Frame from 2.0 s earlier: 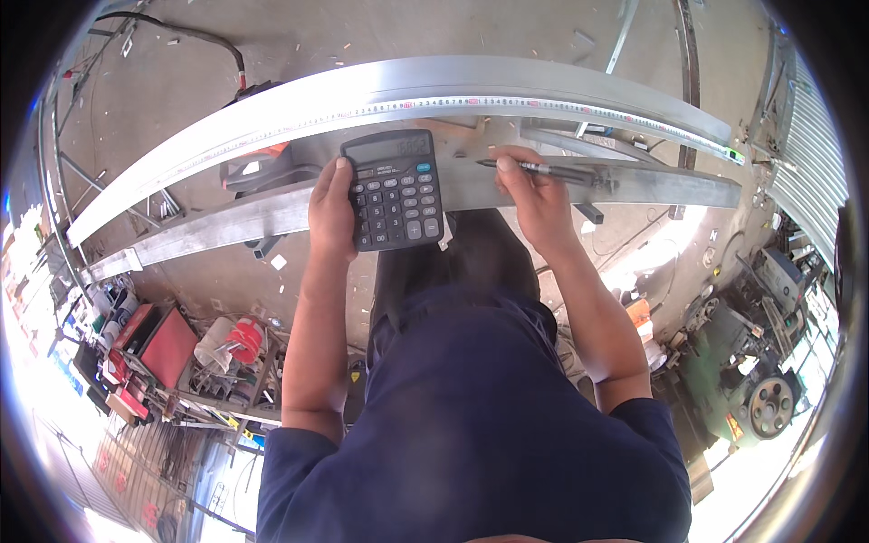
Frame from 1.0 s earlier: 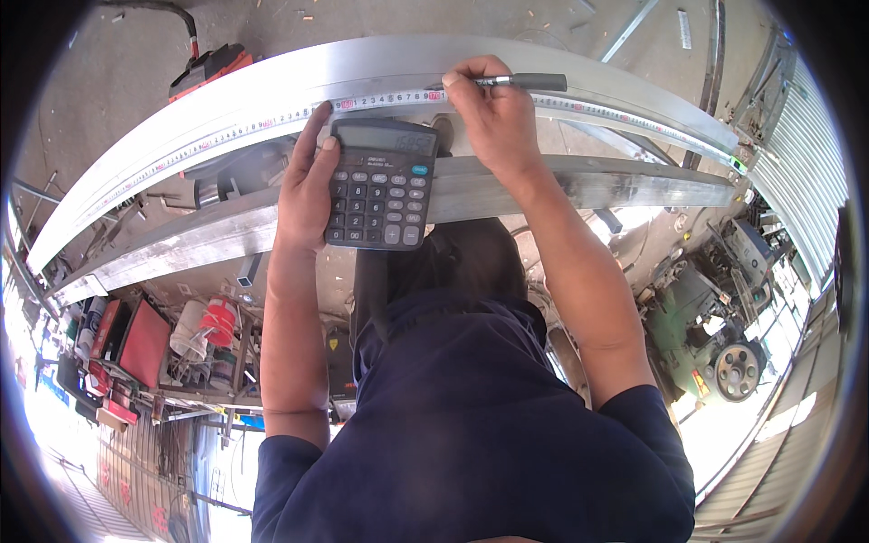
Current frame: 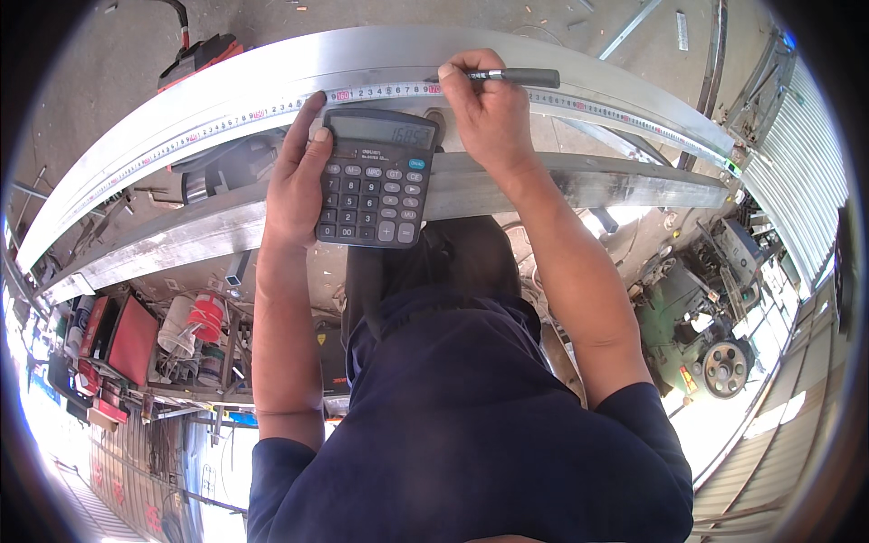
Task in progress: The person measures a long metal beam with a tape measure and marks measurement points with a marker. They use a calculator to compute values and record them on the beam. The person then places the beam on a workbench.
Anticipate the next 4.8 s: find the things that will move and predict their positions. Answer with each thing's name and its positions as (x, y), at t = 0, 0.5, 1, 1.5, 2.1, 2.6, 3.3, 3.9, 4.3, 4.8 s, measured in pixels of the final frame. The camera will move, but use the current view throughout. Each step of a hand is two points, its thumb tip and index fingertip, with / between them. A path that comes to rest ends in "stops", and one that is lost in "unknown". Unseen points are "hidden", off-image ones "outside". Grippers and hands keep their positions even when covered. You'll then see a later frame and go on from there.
black desktop calculator: (375, 179) (376, 177) (376, 178) (378, 178) (377, 178) (380, 179) (463, 219) (492, 239) (484, 246) (477, 244)
black marker pen: (494, 76) (493, 76) (493, 75) (493, 76) (501, 75) (522, 202) (574, 263) (590, 268) (580, 271) (587, 265)
left hand: (323, 129)/(324, 100) (323, 127)/(324, 100) (323, 128)/(324, 99) (323, 127)/(325, 100) (324, 127)/(325, 98) (315, 139)/(338, 126) (397, 182)/(420, 167) (437, 207)/(459, 183) (427, 219)/(451, 199) (418, 217)/(440, 200)
right hand: (442, 70)/(452, 75) (441, 70)/(452, 76) (441, 71)/(450, 76) (442, 71)/(451, 74) (447, 68)/(455, 71) (473, 183)/(484, 153) (536, 266)/(546, 233) (559, 269)/(567, 236) (549, 272)/(556, 239) (562, 260)/(560, 235)

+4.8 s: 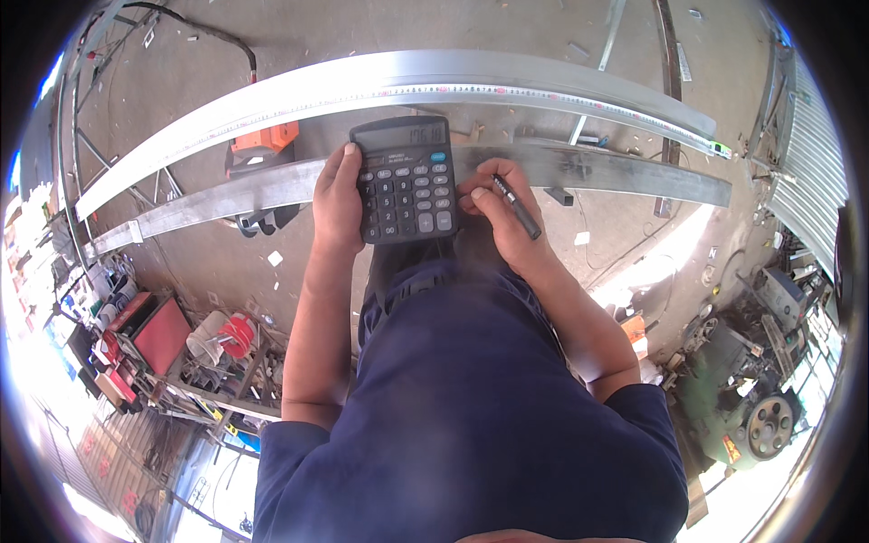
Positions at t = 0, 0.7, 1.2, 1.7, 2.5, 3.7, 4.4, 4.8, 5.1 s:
black desktop calculator: (403, 179) (388, 161) (384, 153) stops
black marker pen: (513, 202) (503, 142) (480, 82) (471, 73) (470, 75) (467, 76) (468, 76) (472, 75) (484, 73)
left hand: (349, 144)/(375, 145) (354, 125)/(363, 117) (351, 115)/(356, 104) stops
right hand: (482, 193)/(478, 173) (470, 121)/(466, 115) (449, 75)/(445, 83) (436, 74)/(442, 80) (435, 77)/(444, 83) (434, 78)/(442, 83) (435, 79)/(442, 84) (438, 76)/(444, 81) (449, 71)/(453, 75)

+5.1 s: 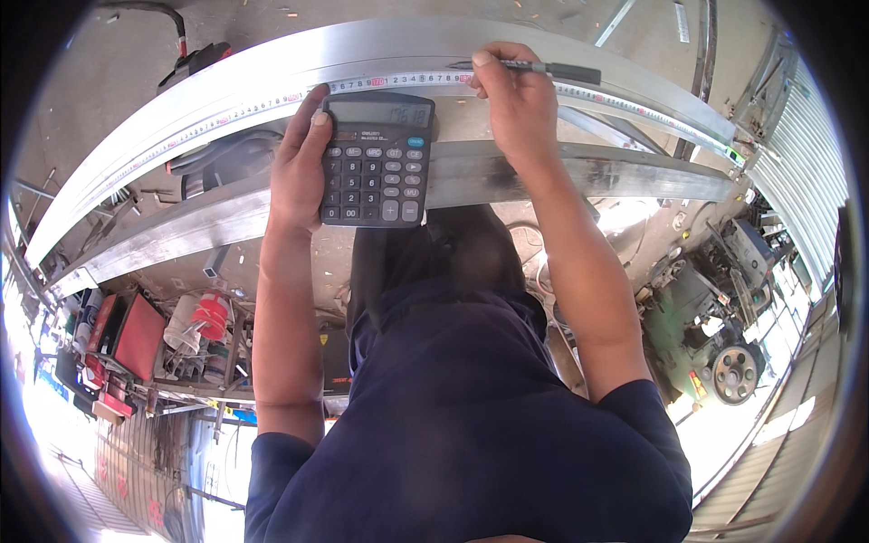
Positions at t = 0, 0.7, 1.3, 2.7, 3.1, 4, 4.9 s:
black desktop calculator: (377, 160) (389, 187) (403, 210) (416, 176) (436, 164) (445, 155) (442, 156)
black marker pen: (525, 67) (502, 232) (513, 256) (573, 181) (583, 109) (567, 74) (563, 72)
left hand: (323, 117)/(328, 92) (333, 150)/(349, 130) (337, 182)/(350, 154) (364, 121)/(369, 97) (389, 114)/(382, 87) (396, 105)/(395, 83) (393, 103)/(389, 78)
right hand: (476, 57)/(476, 59) (463, 225)/(468, 191) (466, 261)/(478, 223) (540, 159)/(534, 137) (551, 94)/(532, 89) (524, 66)/(518, 70) (519, 64)/(513, 68)

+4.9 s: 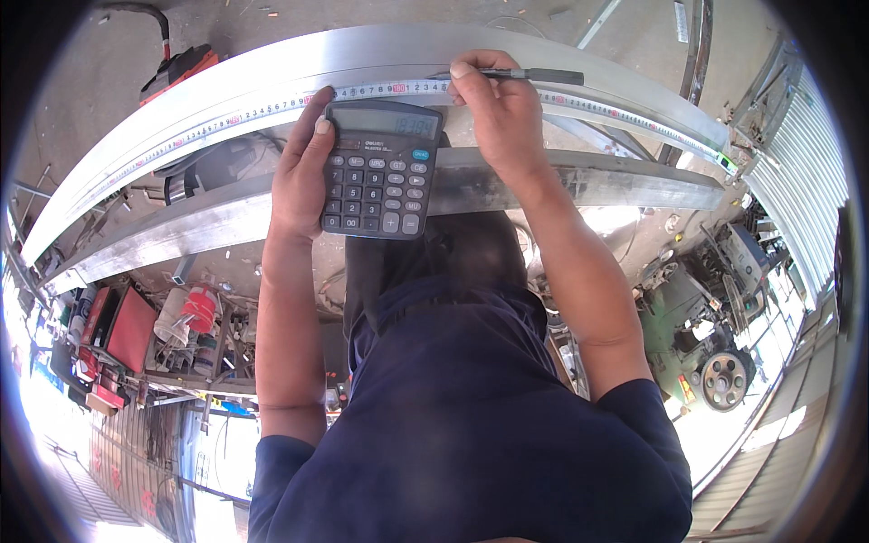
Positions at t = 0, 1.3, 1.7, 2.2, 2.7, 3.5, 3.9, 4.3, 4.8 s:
black desktop calculator: (380, 170) (379, 170) (379, 170) (379, 169) (379, 169) (379, 169) (379, 169) (380, 167) (409, 180)
black marker pen: (509, 73) (506, 72) (503, 75) (503, 74) (503, 75) (503, 74) (505, 73) (537, 83) (508, 235)
left hand: (325, 120)/(329, 91) (324, 119)/(336, 94) (324, 119)/(336, 93) (324, 120)/(336, 94) (324, 117)/(330, 91) (324, 119)/(335, 93) (325, 119)/(337, 94) (323, 119)/(335, 93) (347, 139)/(370, 123)
right hand: (456, 69)/(454, 72) (454, 68)/(458, 75) (453, 71)/(457, 76) (454, 71)/(461, 77) (453, 71)/(459, 79) (454, 70)/(460, 78) (456, 69)/(461, 75) (489, 65)/(482, 61) (460, 231)/(480, 200)

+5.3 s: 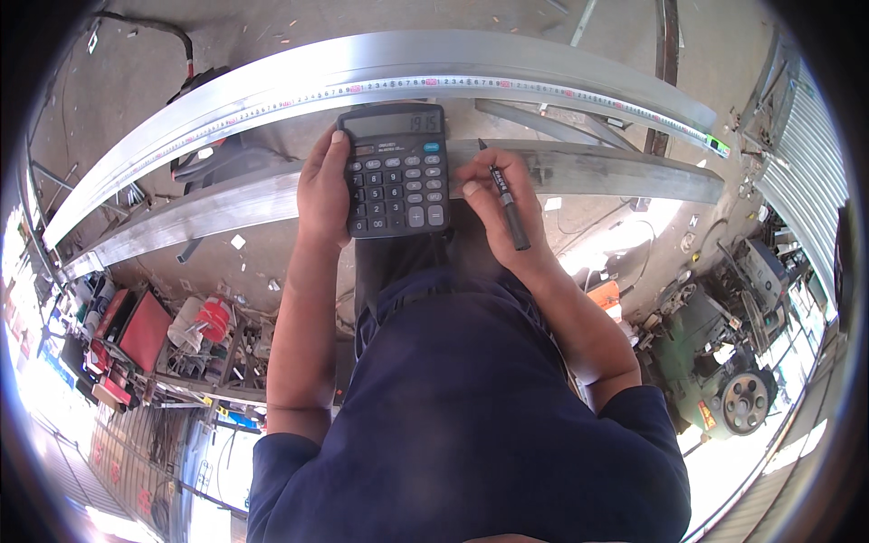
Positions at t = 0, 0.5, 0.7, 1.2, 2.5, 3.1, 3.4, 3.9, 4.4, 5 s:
black marker pen: (505, 195) (546, 139) (538, 95) (505, 67) (504, 67) (501, 68) (500, 68) (500, 68) (501, 68) (545, 98)
left hand: (340, 133)/(357, 121) (362, 117)/(361, 94) (360, 114)/(362, 93) (353, 111)/(355, 90) stops
right hand: (471, 188)/(476, 160) (518, 122)/(504, 110) (501, 84)/(494, 81) (459, 65)/(466, 69) (461, 64)/(469, 70) (457, 67)/(469, 71) (457, 66)/(468, 72) (457, 66)/(468, 72) (460, 65)/(469, 71) (508, 81)/(501, 78)

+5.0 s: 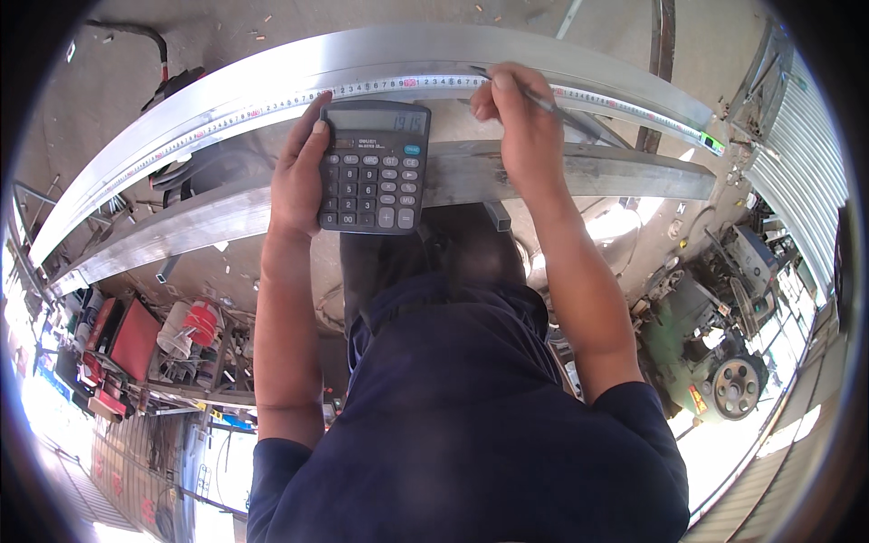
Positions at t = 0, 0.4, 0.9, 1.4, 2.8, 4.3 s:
black desktop calculator: (373, 167) (388, 201) (386, 226) (366, 265) (418, 158) (411, 155)
black marker pen: (535, 99) (493, 243) (491, 276) (474, 311) (574, 99) (548, 75)
left hand: (320, 123)/(329, 99) (322, 167)/(343, 150) (317, 200)/(337, 168) (297, 244)/(316, 206) (365, 115)/(362, 92) (361, 111)/(363, 89)
right hand: (494, 82)/(486, 78) (450, 246)/(464, 214) (443, 279)/(457, 247) (436, 309)/(449, 276) (536, 87)/(530, 89) (503, 68)/(505, 72)

